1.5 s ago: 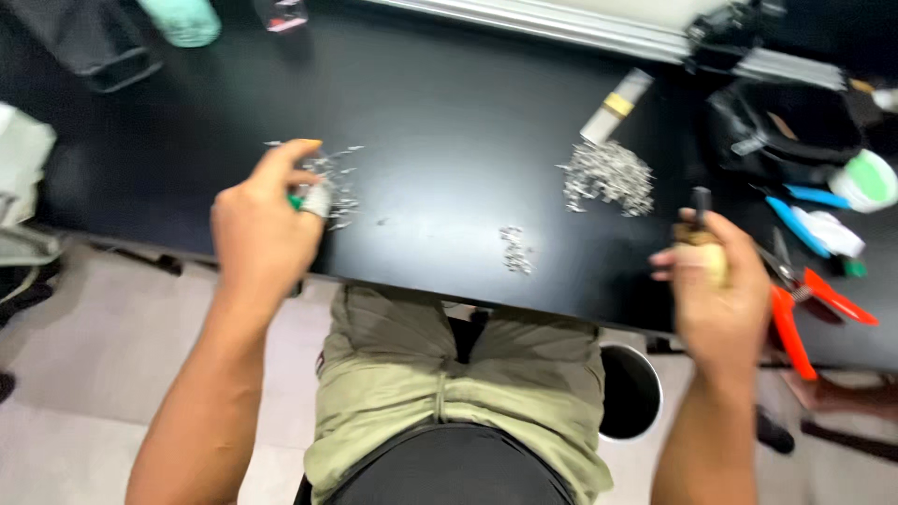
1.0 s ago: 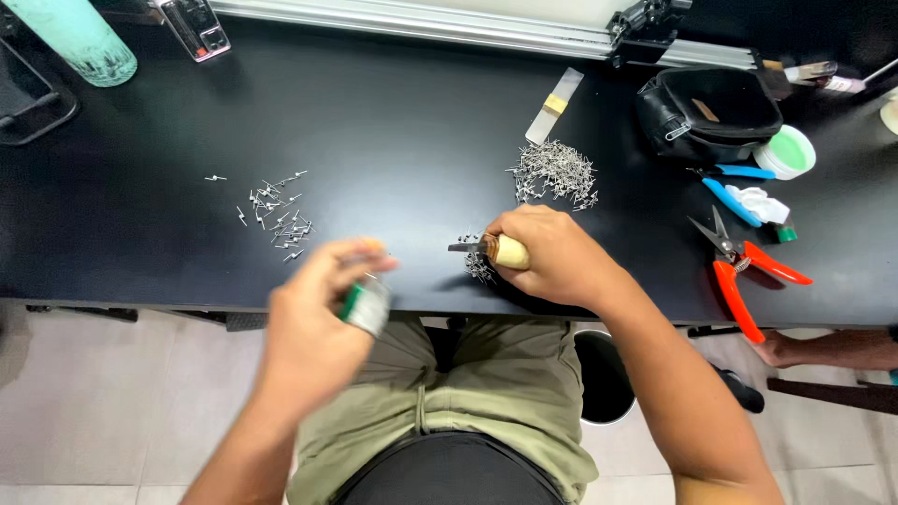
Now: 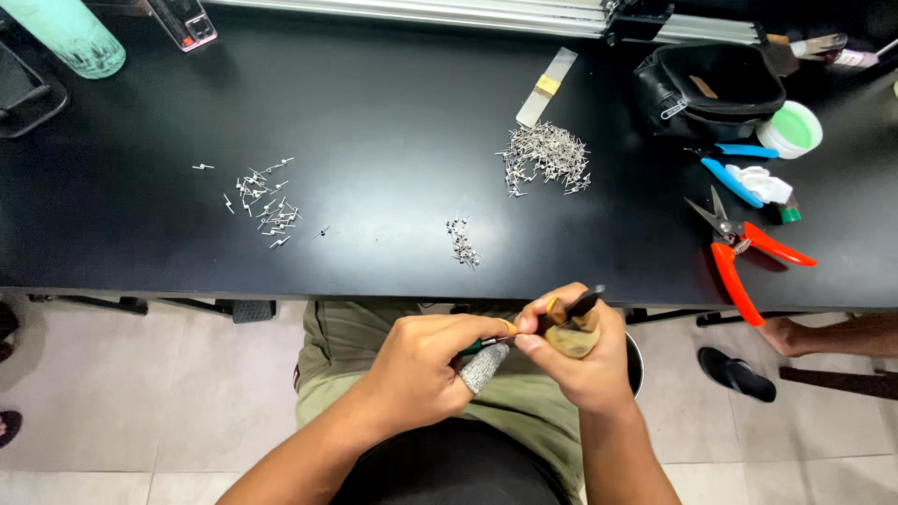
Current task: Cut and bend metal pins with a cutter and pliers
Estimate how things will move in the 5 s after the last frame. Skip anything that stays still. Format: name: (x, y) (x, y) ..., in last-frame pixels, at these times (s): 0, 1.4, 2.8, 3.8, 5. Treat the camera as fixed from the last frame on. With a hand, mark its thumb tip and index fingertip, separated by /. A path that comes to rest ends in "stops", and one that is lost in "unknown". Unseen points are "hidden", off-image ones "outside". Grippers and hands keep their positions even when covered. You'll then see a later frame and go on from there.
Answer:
pliers with yellow padded handle: (574, 330) (511, 363) (507, 369) (506, 368) (535, 344)
green-handled pin vise: (473, 346) hidden (421, 324) hidden hidden
left hand: (483, 352)/(507, 333) (426, 322)/(471, 287) (433, 330)/(467, 305) (409, 348)/(456, 310) (453, 379)/(446, 355)
right hand: (519, 336)/(535, 315) (489, 370)/(494, 316) (485, 377)/(485, 325) (484, 377)/(482, 325) (537, 361)/(517, 337)

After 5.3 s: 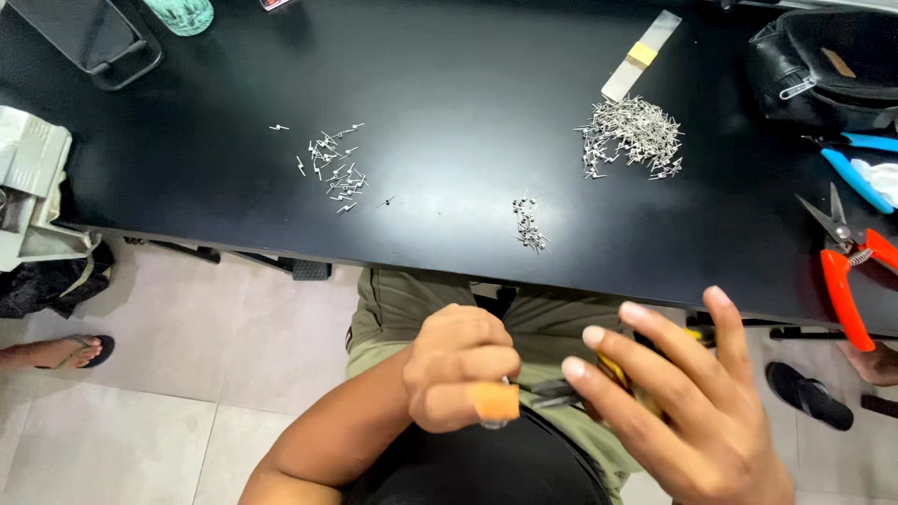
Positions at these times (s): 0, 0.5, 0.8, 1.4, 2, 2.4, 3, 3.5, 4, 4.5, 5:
pliers with yellow padded handle: (608, 376) (600, 404) (617, 379) (705, 233) (705, 233) (705, 233) (705, 233) (705, 233) (694, 226) (621, 239) (590, 214)
red-handled cutter: (855, 258) (855, 258) (855, 258) (855, 258) (581, 335) (574, 334) (585, 334) (848, 265) (855, 262) (864, 259) (864, 259)
green-handled pin vise: hidden hidden hidden (515, 302) (535, 333) (532, 335) (531, 331) (401, 270) (291, 218) (408, 260) (469, 287)
left hand: (508, 398)/(499, 392) (500, 405)/(487, 408) (495, 389)/(476, 403) (519, 251)/(536, 254) (548, 278)/(551, 284) (544, 285)/(549, 289) (537, 274)/(545, 281) (357, 210)/(364, 213) (319, 199)/(310, 183) (445, 252)/(446, 220) (497, 283)/(507, 247)
right hand: (596, 384)/(574, 368) (592, 393)/(561, 388) (611, 402)/(593, 370) (814, 245)/(884, 197) (574, 365)/(595, 296) (564, 366)/(583, 298) (581, 362)/(588, 302) (823, 277)/(869, 242) (691, 239)/(705, 185) (581, 264)/(596, 212) (558, 234)/(569, 195)

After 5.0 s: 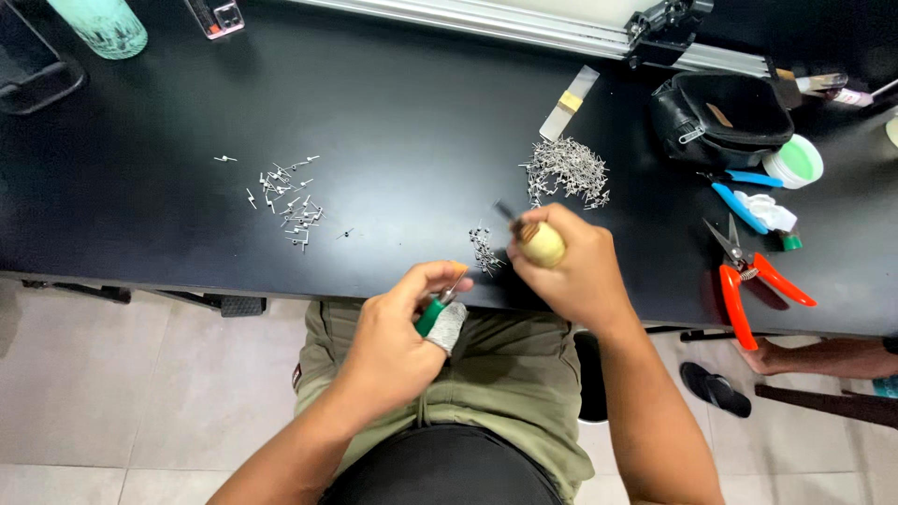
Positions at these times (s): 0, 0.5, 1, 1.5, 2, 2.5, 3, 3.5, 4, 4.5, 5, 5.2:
pliers with yellow padded handle: (537, 241) (590, 265) (585, 337) (540, 381) (538, 380) (533, 377) (533, 383) (532, 377) (534, 379) (536, 379) (531, 386) (532, 387)
green-handled pin vise: (431, 314) (439, 322) (446, 329) (454, 336) (457, 335) (455, 333) (453, 330) (451, 328) (453, 333) hidden hidden hidden
left hand: (457, 309)/(465, 274) (477, 315)/(506, 290) (493, 341)/(540, 320) (494, 333)/(505, 306) (497, 338)/(506, 305) (447, 332)/(497, 300) (454, 343)/(496, 311) (478, 335)/(502, 316) (473, 340)/(500, 322) (450, 339)/(492, 321) (483, 330)/(481, 334) (482, 332)/(485, 331)
right hand: (507, 259)/(516, 224) (536, 271)/(567, 245) (534, 331)/(553, 318) (508, 385)/(516, 335) (509, 383)/(516, 332) (507, 381)/(512, 327) (509, 384)/(516, 333) (508, 380)/(512, 326) (507, 384)/(510, 332) (511, 386)/(510, 332) (508, 392)/(502, 341) (506, 391)/(506, 341)

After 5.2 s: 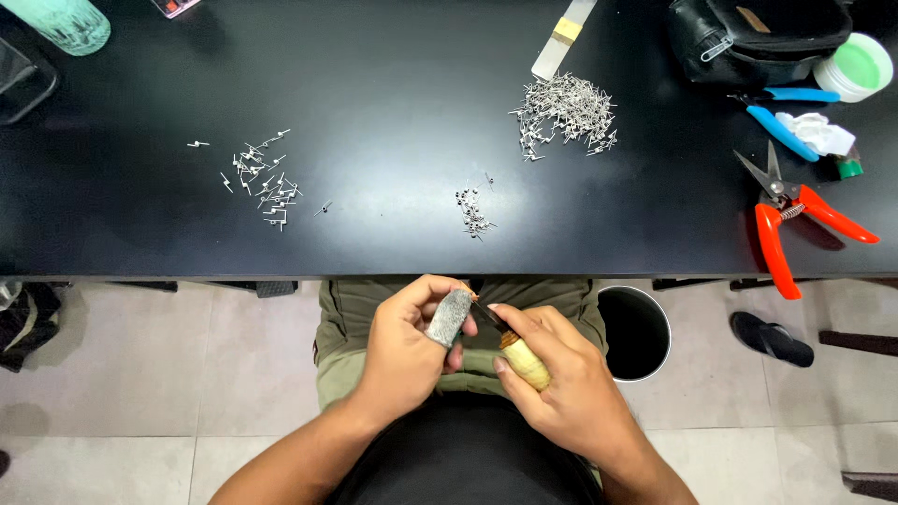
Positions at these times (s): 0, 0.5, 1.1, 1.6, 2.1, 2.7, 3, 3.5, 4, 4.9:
pliers with yellow padded handle: (522, 358) (538, 334) (554, 381) (554, 382) (550, 388) (652, 195) stops
red-handled cutter: (786, 210) (786, 210) (786, 210) (786, 210) (786, 210) (786, 210) (790, 212) (579, 349) (544, 344) (772, 235)
green-handled pin vise: hidden hidden hidden hidden hidden (481, 326) (492, 315) (504, 328) (506, 335) (311, 258)
left hand: (469, 302)/(473, 300) (448, 332)/(452, 312) (448, 404)/(441, 413) (445, 411)/(444, 407) (456, 405)/(452, 407) (509, 287)/(535, 271) (504, 279)/(525, 281) (515, 266)/(511, 277) (522, 278)/(515, 293) (447, 267)/(437, 257)
right hand: (498, 362)/(495, 310) (532, 344)/(512, 308) (545, 370)/(508, 374) (542, 395)/(519, 376) (534, 389)/(508, 373) (700, 192)/(718, 132) (759, 215)/(797, 180) (560, 379)/(567, 296) (524, 366)/(545, 293) (755, 238)/(800, 193)

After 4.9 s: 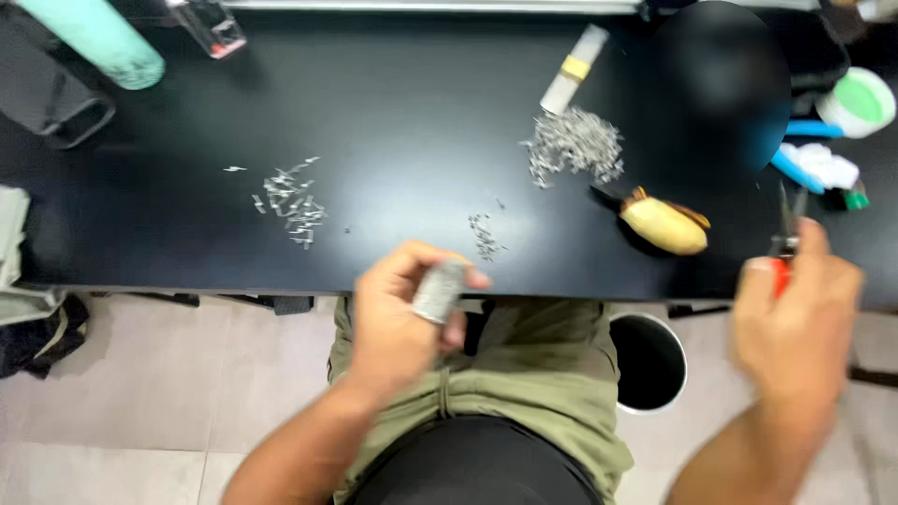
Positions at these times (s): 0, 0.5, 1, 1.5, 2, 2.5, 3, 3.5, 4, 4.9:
pliers with yellow padded handle: (659, 222) (647, 222) (710, 209) (548, 191) (608, 236) (604, 329) (551, 370) (546, 369) (542, 369) (535, 373)
red-handled cutter: (782, 262) (796, 250) (808, 240) stops
green-handled pin vise: (334, 273) (269, 246) (220, 232) (270, 253) (382, 296) (502, 342) (461, 323) (464, 326) (460, 320) (454, 310)
left hand: (461, 284)/(452, 274) (281, 234)/(278, 221) (247, 214)/(237, 189) (298, 232)/(287, 204) (481, 323)/(496, 295) (515, 349)/(536, 323) (500, 323)/(513, 293) (502, 326)/(517, 296) (496, 316)/(506, 298) (467, 315)/(497, 295)
right hand: (764, 265)/(808, 221) (659, 220)/(664, 180) (736, 178)/(723, 150) (526, 204)/(533, 180) (549, 240)/(578, 217) (550, 330)/(571, 311) (519, 372)/(533, 314) (520, 371)/(524, 317) (525, 369)/(527, 316) (514, 379)/(514, 323)

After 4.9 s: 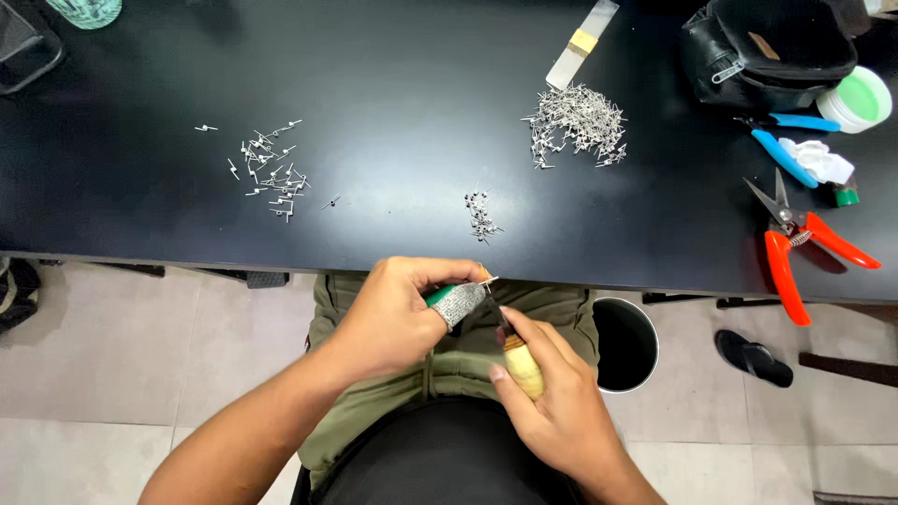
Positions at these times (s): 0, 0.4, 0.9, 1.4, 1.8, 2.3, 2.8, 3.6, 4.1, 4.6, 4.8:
pliers with yellow padded handle: (521, 363) (519, 364) (568, 362) (558, 217) (498, 194) (548, 204) (531, 218) (635, 221) (580, 322) (526, 361) (517, 356)
green-handled pin vise: (439, 296) (444, 305) (436, 298) (316, 237) (247, 233) (417, 281) (412, 291) (448, 307) (478, 335) (436, 306) (437, 309)
left hand: (453, 302)/(485, 282) (470, 311)/(494, 299) (453, 307)/(486, 289) (345, 237)/(361, 206) (263, 236)/(264, 176) (447, 277)/(463, 246) (412, 304)/(458, 263) (489, 305)/(501, 284) (490, 346)/(517, 321) (476, 306)/(486, 282) (476, 307)/(487, 281)
right hand: (498, 369)/(501, 311) (496, 369)/(502, 311) (531, 371)/(540, 314) (516, 234)/(531, 186) (496, 215)/(488, 185) (529, 221)/(532, 194) (541, 239)/(506, 210) (568, 227)/(605, 198) (525, 323)/(547, 306) (492, 364)/(506, 310) (495, 359)/(499, 306)

